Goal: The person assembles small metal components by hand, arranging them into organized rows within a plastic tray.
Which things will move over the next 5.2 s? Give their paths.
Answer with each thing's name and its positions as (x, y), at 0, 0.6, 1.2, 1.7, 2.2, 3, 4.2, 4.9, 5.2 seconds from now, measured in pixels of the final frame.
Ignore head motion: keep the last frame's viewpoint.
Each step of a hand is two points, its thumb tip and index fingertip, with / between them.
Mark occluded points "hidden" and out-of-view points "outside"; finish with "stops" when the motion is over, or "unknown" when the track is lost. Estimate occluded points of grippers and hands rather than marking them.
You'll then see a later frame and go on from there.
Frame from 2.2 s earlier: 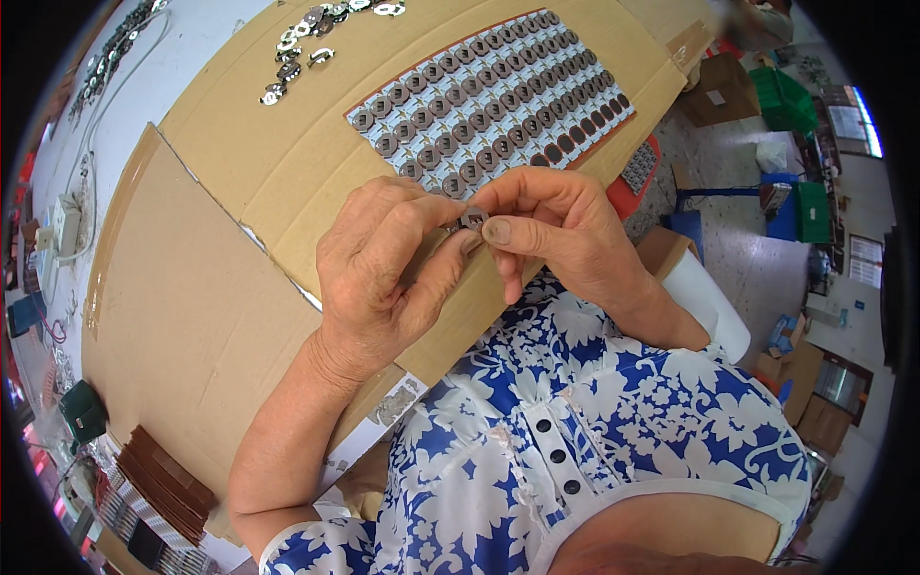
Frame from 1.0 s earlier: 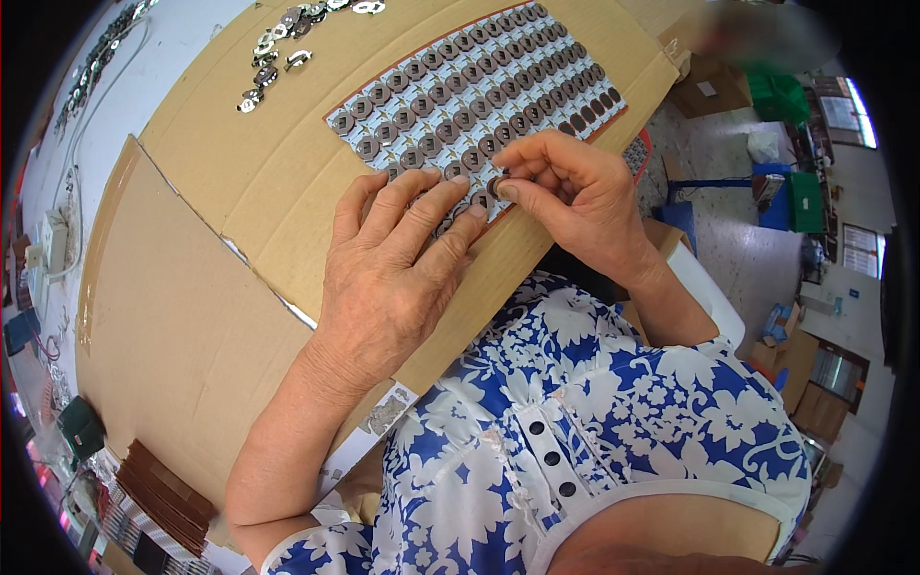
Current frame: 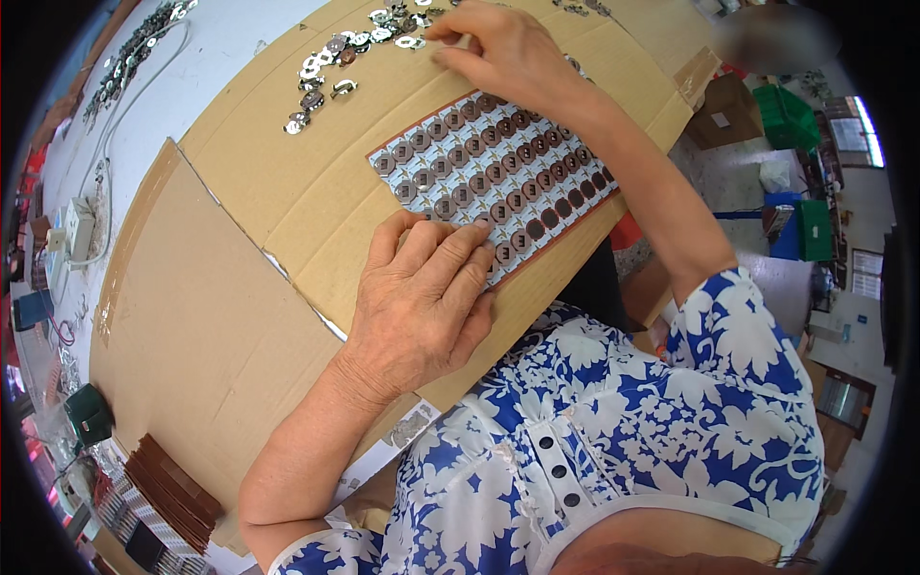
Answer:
small slotted metal disc: hidden (470, 228) (511, 202) (534, 205) (556, 210) (532, 224) hidden (538, 225) (538, 225)
small slotted metal disc: hidden (438, 244) (462, 235) (508, 267) (512, 268) hidden (516, 263) (585, 210) (576, 216)
left hand: (476, 298)/(488, 251) (450, 244)/(446, 213) (438, 233)/(445, 231) (471, 273)/(487, 259) (478, 279)/(494, 252) (459, 286)/(500, 246) (478, 270)/(469, 210) (488, 282)/(520, 224) unknown
right hand: (436, 46)/(444, 43) (473, 223)/(473, 236) (515, 203)/(494, 184) (540, 199)/(521, 184) (567, 213)/(563, 202) (540, 225)/(533, 216) (506, 264)/(485, 241) (563, 207)/(558, 199) (554, 215)/(554, 204)

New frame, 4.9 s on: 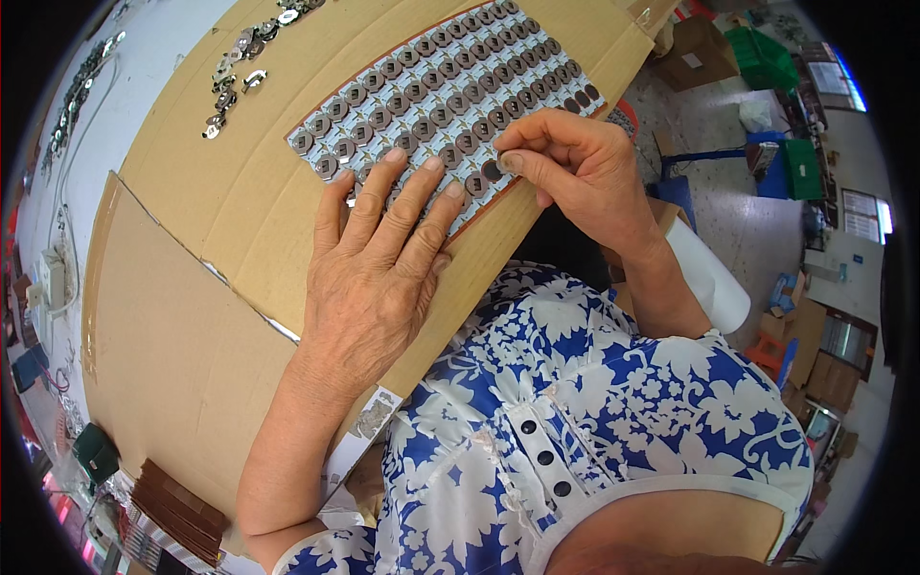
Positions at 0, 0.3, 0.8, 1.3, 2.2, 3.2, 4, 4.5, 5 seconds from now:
small slotted metal disc: (506, 162) (493, 171) (493, 173) (444, 224) stops
small slotted metal disc: hidden hidden hidden hidden outside (542, 0) (453, 201) (456, 203) (459, 207)
right hand: (508, 161)/(501, 153) (498, 172)/(496, 159) (501, 177)/(506, 166) (507, 42)/(507, 38) outside (549, 7)/outside (476, 189)/(461, 183) (471, 201)/(468, 187) (502, 38)/(502, 32)

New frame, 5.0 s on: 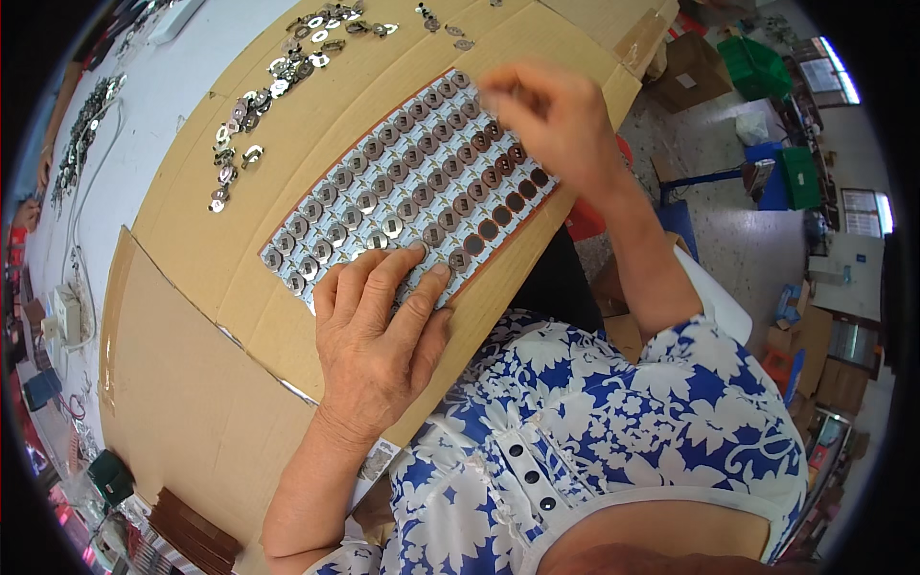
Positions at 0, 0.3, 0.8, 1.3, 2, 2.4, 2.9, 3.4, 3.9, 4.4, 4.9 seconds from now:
red tray with rows of metal discs: (410, 201) (410, 201) (410, 201) (410, 201) (410, 201) (410, 201) (410, 201) (410, 201) (410, 201) (410, 201) (395, 223)
small slotted metal disc: (454, 30) (459, 30) (483, 223) (461, 243) (470, 249) stops
small slotted metal disc: (463, 45) (463, 45) (463, 45) (463, 45) (463, 45) (465, 29) (557, 86) (480, 235) (478, 236) (478, 238) (459, 256)
left hand: (435, 318)/(441, 272) (437, 315)/(438, 269) (433, 310)/(434, 265) (431, 306)/(433, 261) (437, 318)/(452, 266) (440, 318)/(437, 269) (435, 311)/(434, 257) (429, 310)/(456, 249) (430, 311)/(458, 250) (432, 314)/(456, 256) (438, 312)/(426, 273)
right hand: (489, 104)/(489, 98) (467, 39)/(470, 32) (492, 210)/(485, 203) (471, 238)/(466, 234) (484, 214)/(489, 212) (470, 31)/(466, 17) (551, 87)/(549, 70) (494, 234)/(486, 232) (487, 233)/(481, 222) (492, 230)/(489, 223) (449, 22)/(449, 14)

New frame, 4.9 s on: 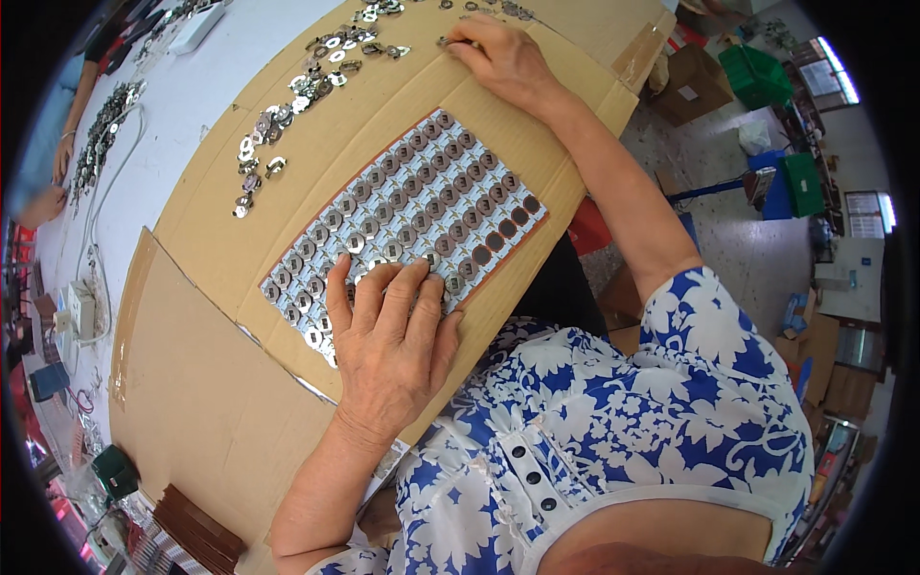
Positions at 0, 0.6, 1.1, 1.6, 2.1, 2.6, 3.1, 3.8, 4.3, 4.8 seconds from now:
small slotted metal disc: (444, 42) (493, 230) (472, 249) stops
small slotted metal disc: hidden (464, 92) (464, 92) (464, 92) (475, 87) (474, 84) (422, 253) (407, 268) (462, 235) (495, 217)
small slotted metal disc: hidden (454, 87) (454, 87) (454, 87) (454, 87) (459, 82) (404, 256) (396, 276) (421, 287) (444, 298)
left hand: (445, 319)/(434, 282) (433, 321)/(452, 273) (433, 319)/(455, 270) (436, 323)/(457, 274) (439, 318)/(458, 272) (437, 312)/(452, 267) (409, 281)/(389, 240) (393, 284)/(402, 276) (409, 293)/(409, 284) (427, 310)/(437, 292)
right hand: (453, 43)/(452, 35) (503, 228)/(492, 231) (478, 242)/(472, 241) (485, 251)/(476, 242) (480, 81)/(479, 69) (480, 75)/(480, 70) (442, 227)/(434, 240) (426, 245)/(415, 265) (469, 234)/(457, 220) (501, 218)/(493, 204)

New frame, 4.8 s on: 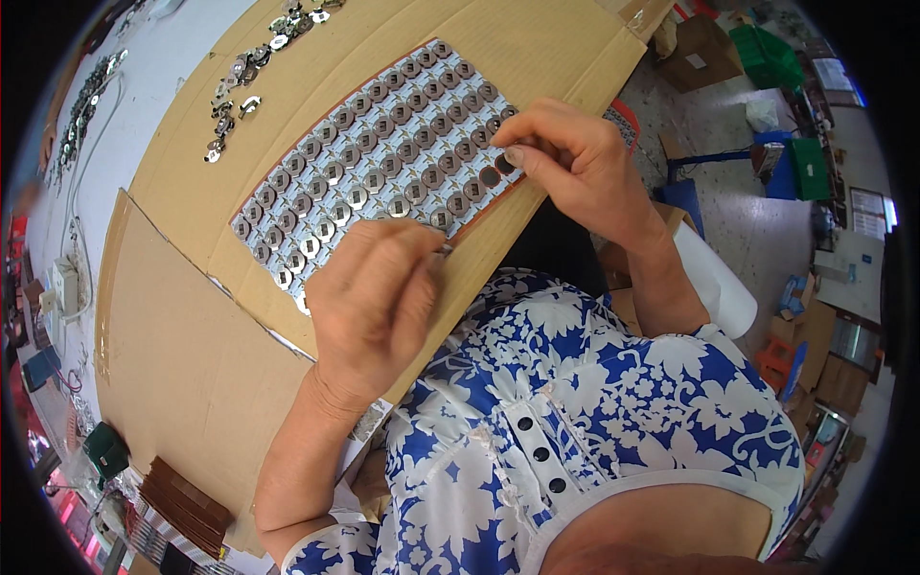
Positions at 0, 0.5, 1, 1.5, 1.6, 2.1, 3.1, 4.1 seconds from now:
small slotted metal disc: (506, 157) (495, 180) (487, 184) (497, 189) stops
small slotted metal disc: (443, 249) (467, 254) (457, 252) (449, 239) (443, 240) (515, 149) (516, 165) (515, 175)
left hand: (422, 262)/(434, 241) (450, 262)/(455, 253) (444, 260)/(450, 248) (441, 255)/(440, 246) (442, 260)/(441, 251) (423, 250)/(431, 220) (447, 265)/(479, 204) (448, 279)/(481, 216)
right hand: (510, 159)/(502, 143) (500, 174)/(499, 168) (499, 185)/(510, 181) (466, 247)/(456, 225) (460, 248)/(446, 229) (517, 150)/(507, 139) (522, 170)/(515, 162) (530, 59)/(522, 62)

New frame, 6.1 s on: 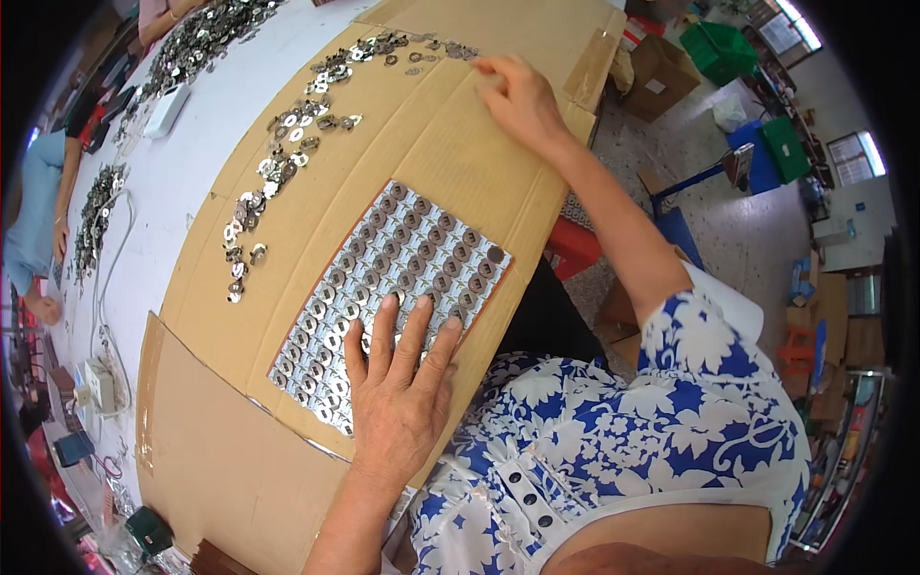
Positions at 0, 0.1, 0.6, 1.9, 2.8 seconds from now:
small slotted metal disc: hidden hidden (477, 75) (483, 248) (480, 257)
left hand: (437, 375)/(452, 325) (438, 372)/(456, 323) (434, 372)/(450, 323) (432, 369)/(443, 315) (428, 370)/(434, 318)
right hand: (473, 107)/(475, 99) (466, 59)/(472, 48) (476, 79)/(474, 73) (484, 245)/(475, 242) (485, 258)/(491, 250)

